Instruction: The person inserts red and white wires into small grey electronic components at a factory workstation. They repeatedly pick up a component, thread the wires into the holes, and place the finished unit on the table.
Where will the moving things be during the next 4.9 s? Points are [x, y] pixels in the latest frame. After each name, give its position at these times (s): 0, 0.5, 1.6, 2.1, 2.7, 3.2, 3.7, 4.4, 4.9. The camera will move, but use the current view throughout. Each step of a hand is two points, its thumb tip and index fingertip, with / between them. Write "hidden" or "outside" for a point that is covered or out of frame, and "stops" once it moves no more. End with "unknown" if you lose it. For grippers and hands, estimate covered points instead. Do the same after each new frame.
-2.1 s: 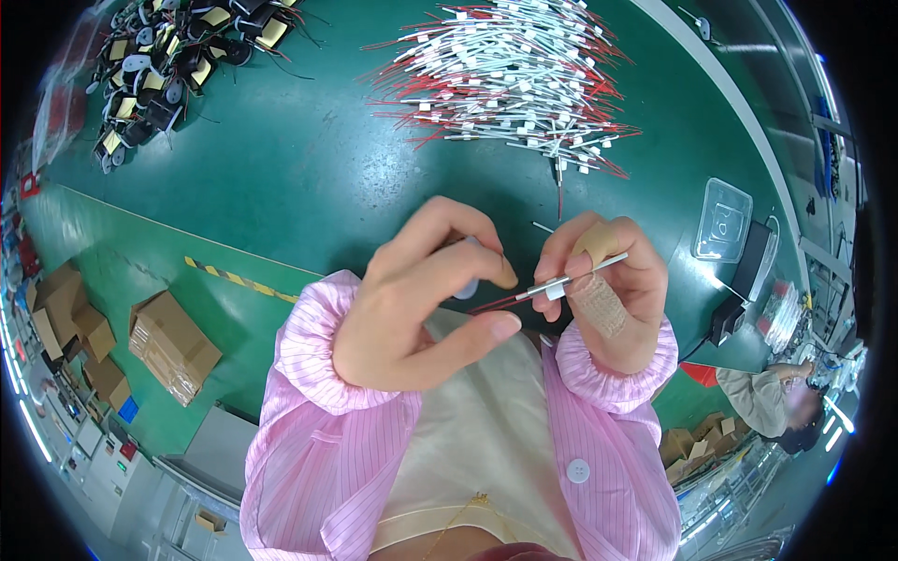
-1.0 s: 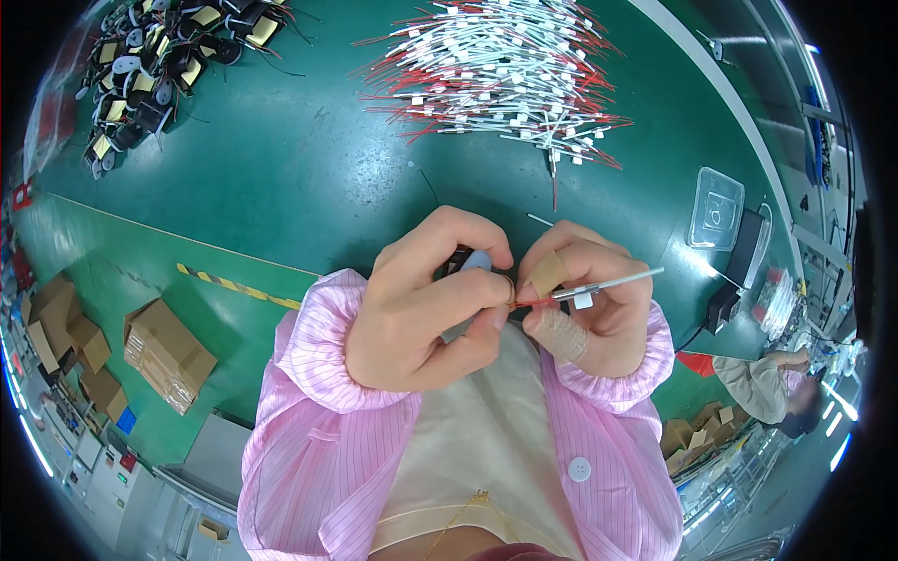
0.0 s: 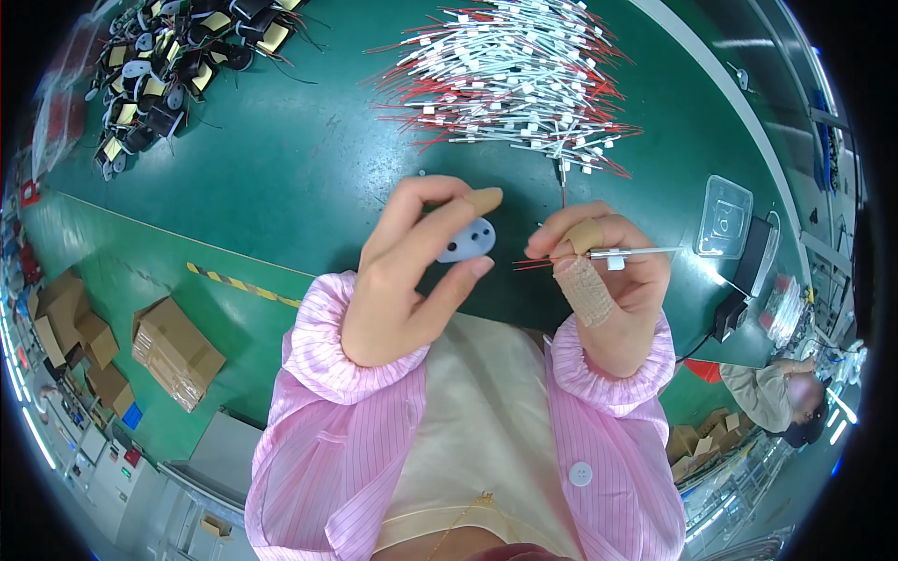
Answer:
black component with grey cap: [466, 240] [484, 273] [486, 274] [486, 275] [484, 268] [488, 270] [479, 280] [478, 247] [457, 279]
red and white wire: [608, 254] [595, 295] [582, 301] [576, 298] [570, 289] [567, 294] [524, 270] [524, 243] [513, 268]
left hand: [470, 264]/[488, 197] [492, 279]/[496, 234] [491, 282]/[497, 237] [486, 278]/[493, 231] [482, 269]/[493, 225] [479, 269]/[495, 223] [496, 277]/[488, 234] [487, 277]/[488, 211] [469, 326]/[468, 233]
right hand: [545, 265]/[555, 254] [529, 288]/[541, 273] [524, 282]/[539, 275] [519, 278]/[537, 270] [517, 267]/[536, 259] [518, 262]/[541, 254] [509, 292]/[522, 259] [525, 260]/[532, 246] [514, 280]/[521, 265]

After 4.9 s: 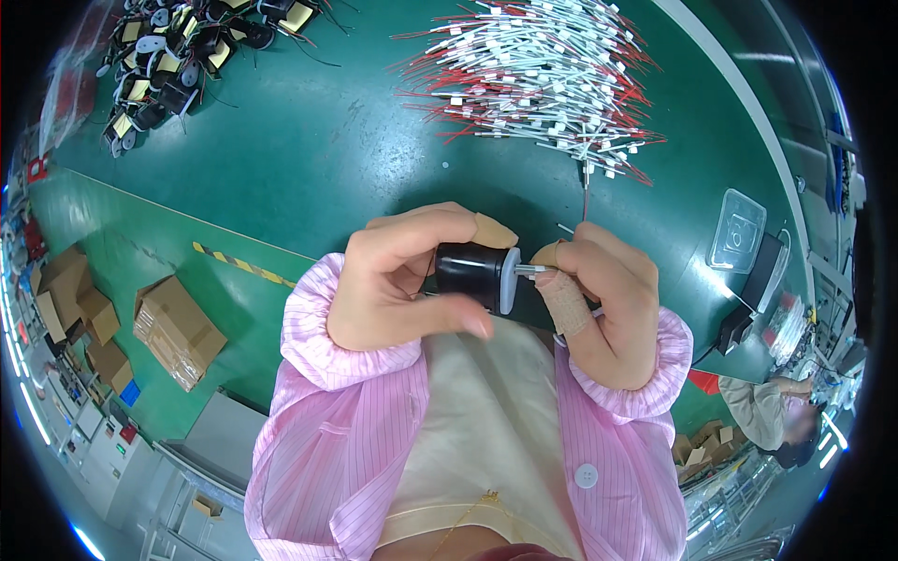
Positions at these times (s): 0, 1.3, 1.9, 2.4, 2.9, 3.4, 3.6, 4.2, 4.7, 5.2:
black component with grey cap: [477, 276] [749, 0] stops
black component with grey cap: hidden hidden hidden [207, 75] [178, 104] [329, 245] [377, 287] [460, 276] [467, 295] [470, 273]
red and white wire: [565, 229] [565, 229] [565, 229] [565, 229] [565, 229] [571, 217] [626, 262] [551, 295] [570, 310] [604, 296]
left hand: [487, 326]/[494, 231] [220, 148]/[183, 134] [185, 23]/[166, 9] [222, 80]/[217, 48] [174, 92]/[172, 74] [359, 236]/[331, 209] [425, 278]/[407, 267] [505, 314]/[508, 294] [510, 309]/[520, 310] [502, 304]/[518, 301]
right hand: [535, 282]/[543, 267] [748, 83]/[717, 54] [696, 184]/[693, 150] [602, 261]/[605, 238] [580, 243]/[576, 219] [586, 241]/[575, 214] [601, 272]/[599, 250] [548, 299]/[555, 280] [555, 315]/[569, 292] [529, 314]/[533, 299]

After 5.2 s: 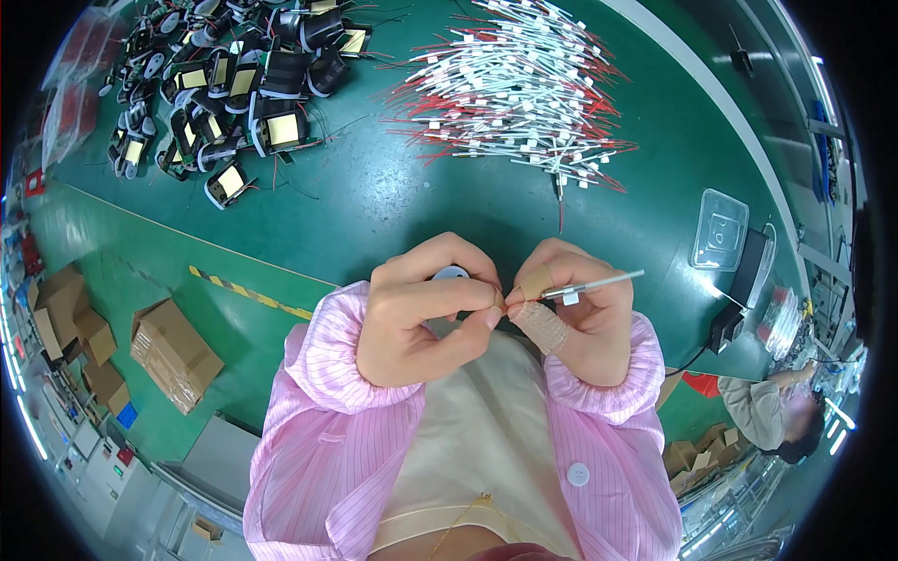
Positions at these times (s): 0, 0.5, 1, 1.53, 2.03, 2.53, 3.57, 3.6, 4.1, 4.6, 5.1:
black component with grey cap: [450, 282] [441, 275] [466, 267] [471, 293] [447, 305] [456, 308] [473, 319] [474, 319] [482, 318] [482, 311] [482, 305]
red and white wire: [568, 290] [557, 288] [581, 272] [572, 288] [556, 297] [560, 291] [554, 330] [554, 331] [541, 337] [532, 323] [531, 300]
left hand: [482, 310]/[496, 306] [477, 298]/[490, 291] [477, 299]/[491, 226] [477, 314]/[481, 256] [481, 311]/[495, 291] [481, 318]/[487, 280] [498, 335]/[484, 283] [498, 335]/[484, 283] [502, 327]/[494, 281] [501, 321]/[487, 276] [502, 319]/[491, 267]
right hand: [508, 318]/[510, 303] [504, 302]/[506, 286] [527, 284]/[538, 270] [518, 305]/[526, 291] [508, 311]/[513, 298] [512, 309]/[521, 297] [513, 325]/[520, 316] [513, 326]/[519, 316] [513, 318]/[524, 313] [511, 314]/[526, 308] [511, 305]/[523, 299]

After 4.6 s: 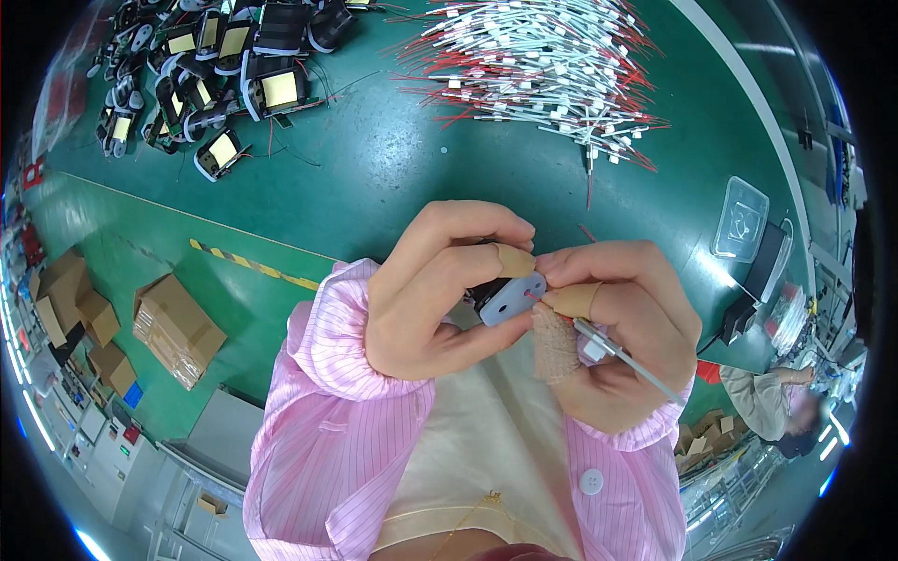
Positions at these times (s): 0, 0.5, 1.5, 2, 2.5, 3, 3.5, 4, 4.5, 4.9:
black component with grey cap: [508, 297] [500, 281] [504, 273] [497, 264] [468, 256] [468, 251] [461, 249] [482, 260] [728, 76] [776, 54]
red and white wire: [596, 337] [604, 319] [590, 336] [551, 301] [523, 263] [518, 255] [526, 259] [527, 268] [746, 110] hidden
left hand: [527, 308]/[518, 258] [528, 305]/[522, 249] [532, 299]/[517, 251] [524, 289]/[520, 224] [498, 261]/[506, 214] [490, 275]/[497, 211] [487, 292]/[492, 225] [491, 290]/[503, 240] [274, 116]/[233, 111] [261, 105]/[243, 96]
right hand: [540, 301]/[561, 298] [540, 291]/[558, 287] [537, 289]/[556, 281] [516, 319]/[555, 279] [529, 274]/[545, 255] [530, 275]/[545, 253] [530, 270]/[540, 259] [525, 279]/[540, 274] [759, 119]/[736, 132] [640, 233]/[644, 224]

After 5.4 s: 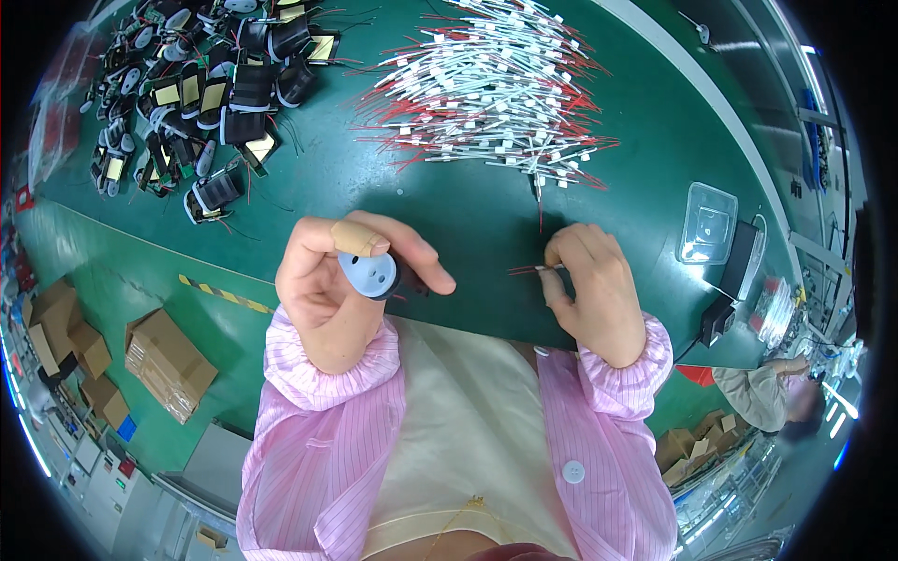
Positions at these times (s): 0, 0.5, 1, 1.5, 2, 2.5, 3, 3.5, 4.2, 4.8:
black component with grey cap: [373, 272] [416, 243] [426, 261] [415, 253] [431, 295] [428, 327] [431, 329] [437, 323] [437, 322] [444, 314]
red and white wire: [544, 268] [505, 294] [499, 314] [535, 288] [569, 291] [555, 348] [539, 355] [541, 351] [537, 343] [529, 350]
left hand: [383, 266]/[376, 245] [468, 303]/[457, 284] [456, 321]/[460, 310] [454, 311]/[458, 297] [450, 295]/[381, 210] [460, 310]/[397, 265] [440, 313]/[390, 268] [440, 311]/[411, 259] [450, 308]/[410, 271] [446, 297]/[417, 262]
right hand: [553, 267]/[557, 259] [499, 307]/[508, 288] [492, 333]/[503, 310] [478, 313]/[486, 299] [492, 308]/[500, 292] [480, 334]/[492, 323] [487, 328]/[488, 324] [487, 322]/[492, 317] [486, 319]/[490, 317] [478, 307]/[492, 309]

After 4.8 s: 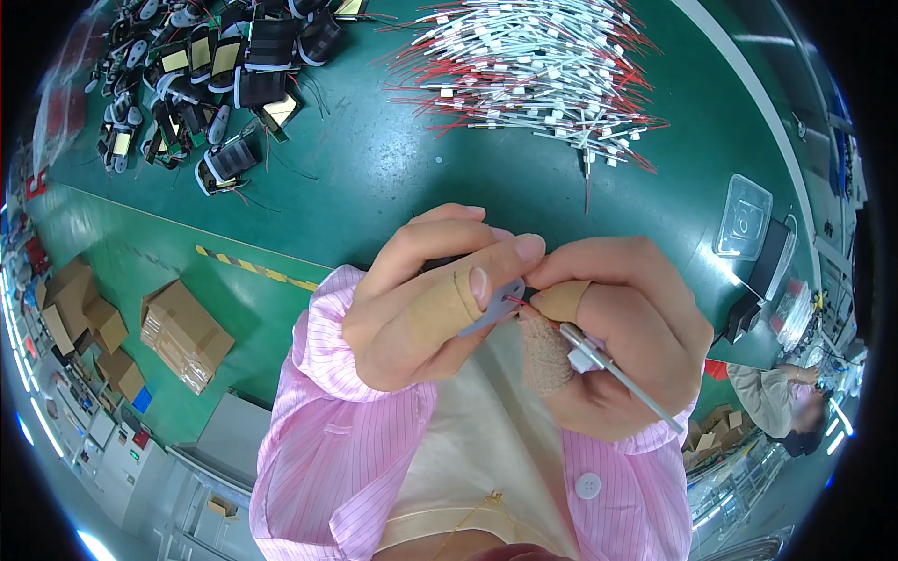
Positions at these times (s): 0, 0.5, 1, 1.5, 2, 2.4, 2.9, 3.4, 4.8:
black component with grey cap: [495, 304] [497, 298] [502, 303] [478, 305] [486, 296] [474, 289] [488, 264] [489, 279] outside
red and white wire: [585, 349] [579, 353] [573, 368] [561, 320] [531, 287] [528, 277] [524, 264] [524, 276] hidden
black component with grey cap: [227, 163] [227, 163] [227, 163] [227, 163] [227, 163] [227, 163] [227, 163] [227, 163] [262, 160]
left hand: [489, 280]/[485, 251] [494, 280]/[487, 254] [500, 291]/[492, 275] [495, 289]/[500, 243] [481, 296]/[514, 241] [496, 301]/[505, 242] [499, 289]/[504, 229] [498, 313]/[494, 241] [280, 169]/[246, 138]
right hand: [530, 296]/[549, 302] [528, 289]/[545, 298] [526, 295]/[543, 306] [506, 298]/[526, 285] [530, 294]/[545, 269] [526, 291]/[546, 270] [530, 277]/[542, 271] [519, 286]/[536, 275] [616, 205]/[611, 189]

